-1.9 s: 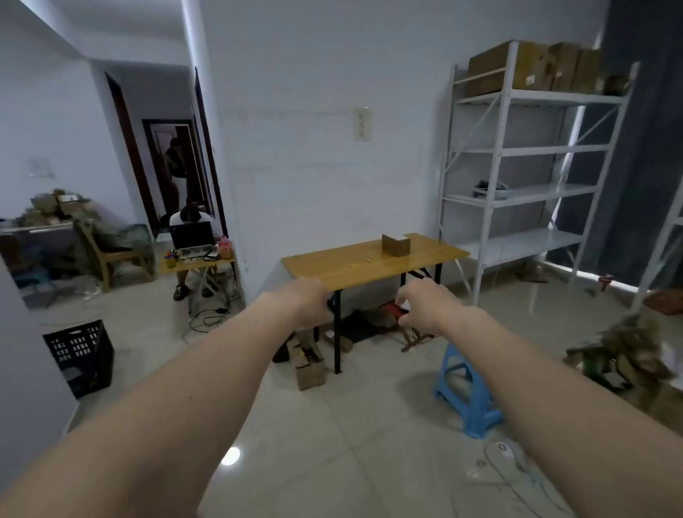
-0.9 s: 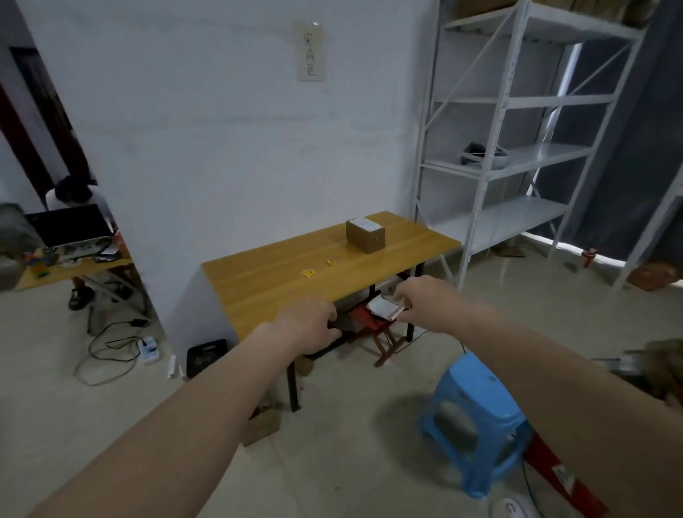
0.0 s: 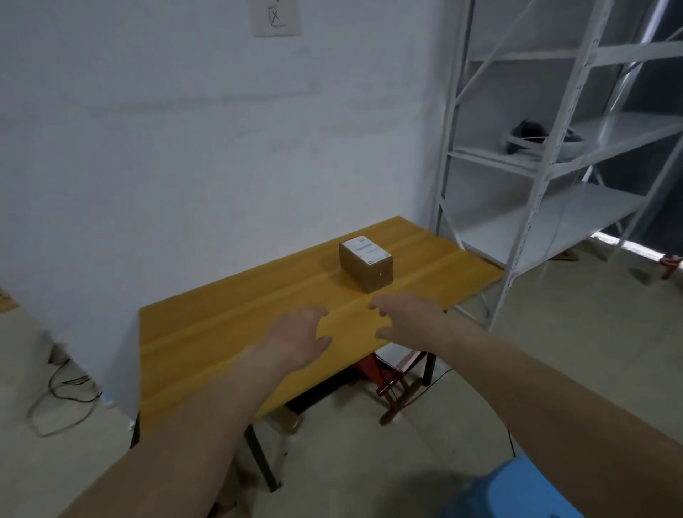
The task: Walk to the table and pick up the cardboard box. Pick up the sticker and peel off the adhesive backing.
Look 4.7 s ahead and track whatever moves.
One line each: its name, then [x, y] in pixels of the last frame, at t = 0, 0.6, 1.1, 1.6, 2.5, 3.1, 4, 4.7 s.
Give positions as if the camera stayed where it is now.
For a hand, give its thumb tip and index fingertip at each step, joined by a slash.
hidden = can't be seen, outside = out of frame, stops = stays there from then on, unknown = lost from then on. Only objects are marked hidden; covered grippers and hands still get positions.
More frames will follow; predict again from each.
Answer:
yellow and red fragile sticker: [311, 310] [311, 310] [311, 310] [311, 310] [311, 310] [311, 310] [311, 306] [383, 309]
left hand: [331, 334]/[327, 303] [342, 256]/[337, 231] [336, 246]/[329, 242] [352, 256]/[347, 251] [359, 305]/[352, 298] [367, 335]/[353, 328] [346, 343]/[334, 336] [387, 307]/[389, 309]
right hand: [374, 329]/[366, 301] [366, 252]/[361, 241] [361, 232]/[353, 224] [362, 249]/[354, 245] [374, 293]/[370, 292] [363, 322]/[354, 317] [313, 323]/[308, 313] [388, 307]/[382, 293]

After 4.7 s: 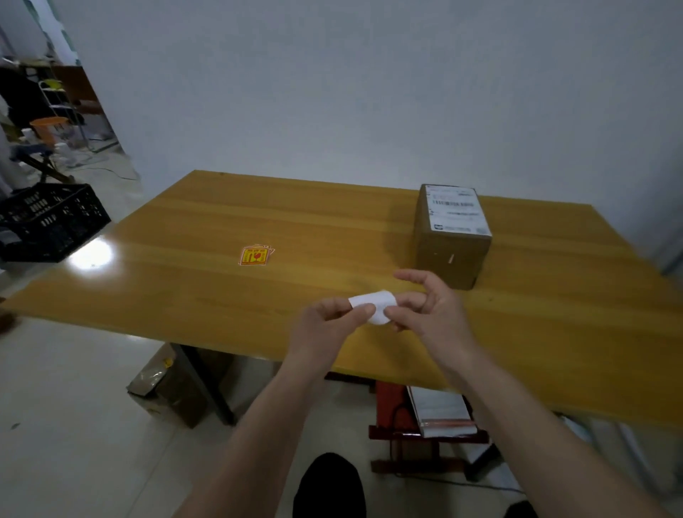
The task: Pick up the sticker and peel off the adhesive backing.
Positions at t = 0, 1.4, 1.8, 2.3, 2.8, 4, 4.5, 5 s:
yellow and red fragile sticker: [374, 307] [456, 345] [466, 358] [454, 346] [450, 329] [445, 341] [459, 328] [457, 324]
left hand: [376, 308]/[374, 312] [443, 346]/[453, 345] [470, 372]/[460, 352] [438, 347]/[449, 331] [435, 333]/[451, 320] [460, 355]/[489, 328] [449, 343]/[474, 327] [438, 338]/[459, 326]
right hand: [383, 310]/[390, 275] [467, 341]/[476, 317] [468, 335]/[471, 343] [475, 331]/[477, 333] [475, 321]/[479, 320] [459, 332]/[454, 339] [455, 337]/[453, 343] [457, 343]/[452, 345]

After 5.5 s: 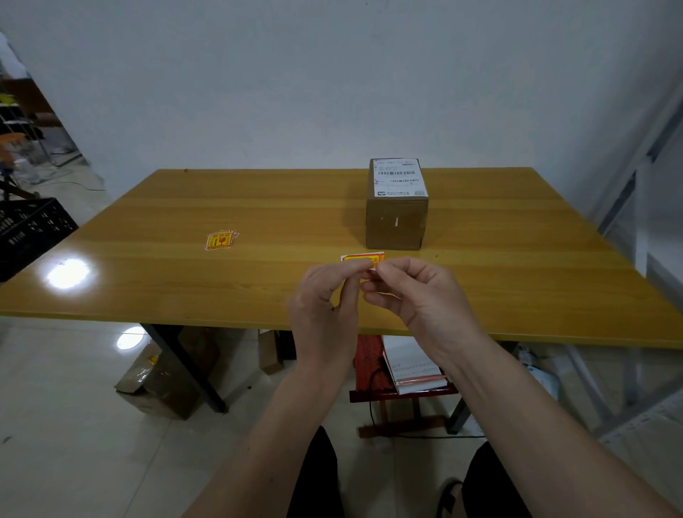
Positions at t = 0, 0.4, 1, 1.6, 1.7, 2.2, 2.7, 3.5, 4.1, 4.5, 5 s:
yellow and red fragile sticker: [364, 260] [372, 261] [369, 264] [365, 266] [367, 264] [364, 265] [354, 266] [362, 274] stops
left hand: [363, 274]/[371, 257] [379, 277]/[386, 267] [364, 278]/[375, 279] [367, 280]/[372, 280] [369, 278]/[374, 280] [365, 278]/[371, 281] [365, 279]/[369, 279] [364, 281]/[372, 279] [354, 283]/[361, 282] stops
right hand: [377, 269]/[369, 271] [376, 274]/[373, 280] [376, 282]/[376, 290] [372, 278]/[375, 273] [368, 277]/[373, 273] [365, 283]/[365, 277] [361, 285]/[370, 274] [369, 281]/[367, 285] [374, 282]/[376, 286] [376, 280]/[376, 284] [381, 279]/[379, 282]

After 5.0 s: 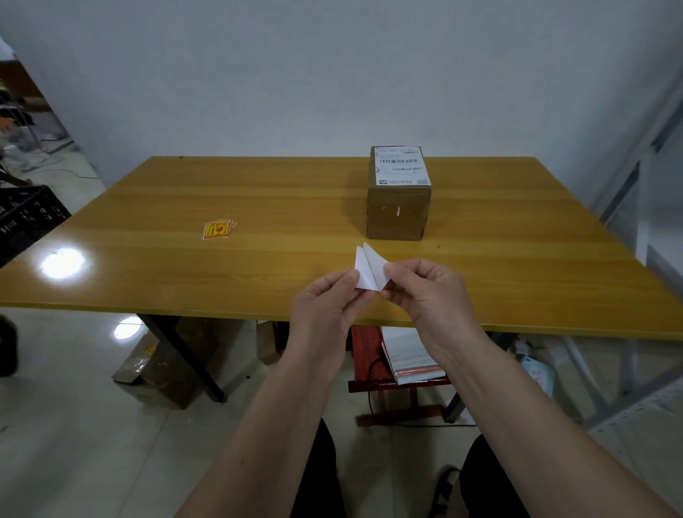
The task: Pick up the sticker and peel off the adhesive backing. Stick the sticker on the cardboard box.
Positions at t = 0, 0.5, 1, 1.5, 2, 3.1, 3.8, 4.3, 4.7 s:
yellow and red fragile sticker: [364, 269] [363, 266] [360, 266] [355, 267] [351, 273] [388, 266] [391, 256] [393, 259] [400, 255]
white sticker backing paper: [378, 267] [378, 262] [378, 259] [382, 257] [407, 259] [404, 281] stops
left hand: [356, 274]/[361, 271] [356, 271]/[361, 268] [354, 272]/[358, 268] [348, 275]/[350, 272] [343, 276]/[342, 276] [389, 273]/[377, 287] [379, 253]/[376, 263] [380, 257]/[376, 253] [384, 250]/[383, 246]
right hand: [384, 269]/[382, 273] [385, 263]/[385, 268] [386, 262]/[386, 266] [394, 259]/[397, 265] [410, 257]/[414, 260] [400, 262]/[406, 271] [408, 258]/[404, 257] [413, 262]/[409, 258] [433, 247]/[446, 238]

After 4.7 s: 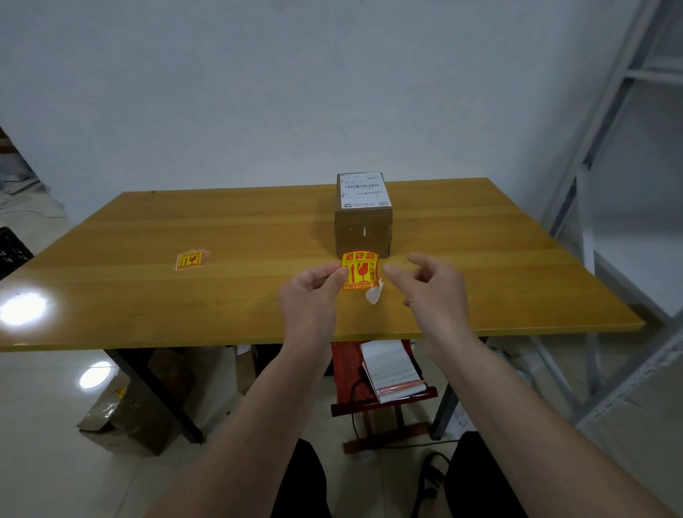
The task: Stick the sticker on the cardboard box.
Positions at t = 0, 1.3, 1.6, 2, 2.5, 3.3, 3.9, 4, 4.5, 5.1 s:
yellow and red fragile sticker: [361, 270] [363, 228] stops
left hand: [346, 266]/[344, 262] [349, 216]/[342, 203] [354, 223]/[343, 203] [351, 226]/[341, 203] [351, 223]/[343, 204] stops
right hand: [390, 261]/[403, 252] [370, 224]/[369, 225] [371, 222]/[371, 223] [372, 222]/[372, 222] [372, 221]/[372, 222] [371, 221]/[372, 222] [370, 219]/[374, 222] [370, 218]/[375, 221] [379, 216]/[401, 199] [372, 216]/[373, 197]

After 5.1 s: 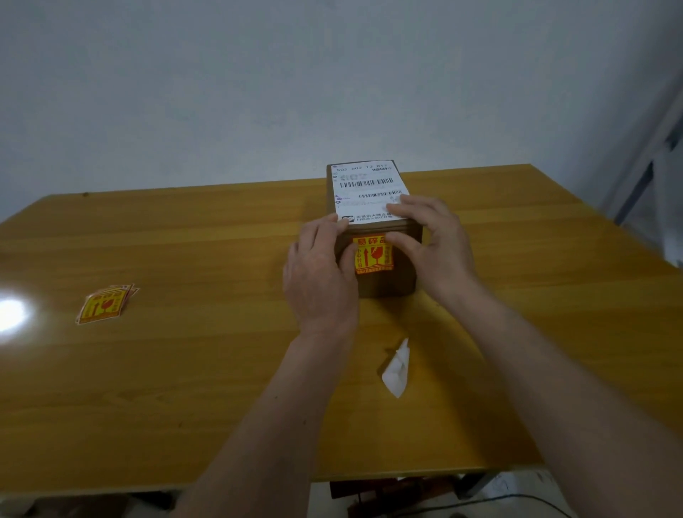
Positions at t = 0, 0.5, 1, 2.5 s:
left hand: [353, 243]/[343, 220] [364, 256]/[342, 223] [359, 268]/[341, 222] [340, 218]/[344, 213]
right hand: [388, 234]/[389, 202] [380, 235]/[382, 204] [367, 263]/[385, 208] [400, 230]/[386, 203]

